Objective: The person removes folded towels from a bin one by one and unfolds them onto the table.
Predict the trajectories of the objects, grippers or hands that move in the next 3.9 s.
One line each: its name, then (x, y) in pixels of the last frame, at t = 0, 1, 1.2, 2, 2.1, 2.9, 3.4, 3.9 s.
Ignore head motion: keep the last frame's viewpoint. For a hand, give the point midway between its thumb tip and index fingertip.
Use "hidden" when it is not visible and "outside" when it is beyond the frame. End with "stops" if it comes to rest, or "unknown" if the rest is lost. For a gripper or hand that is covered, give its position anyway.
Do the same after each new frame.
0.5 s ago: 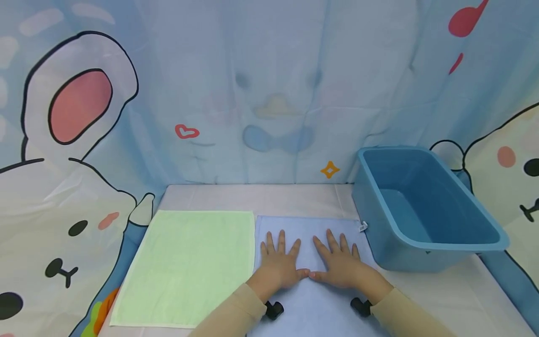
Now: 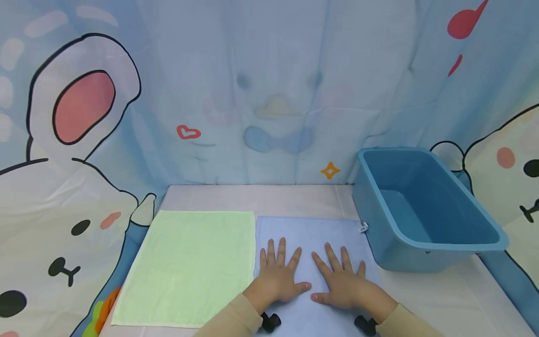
right hand: (325, 271) (339, 291) (343, 294) (353, 314) (353, 315) (329, 262) (328, 250) unknown

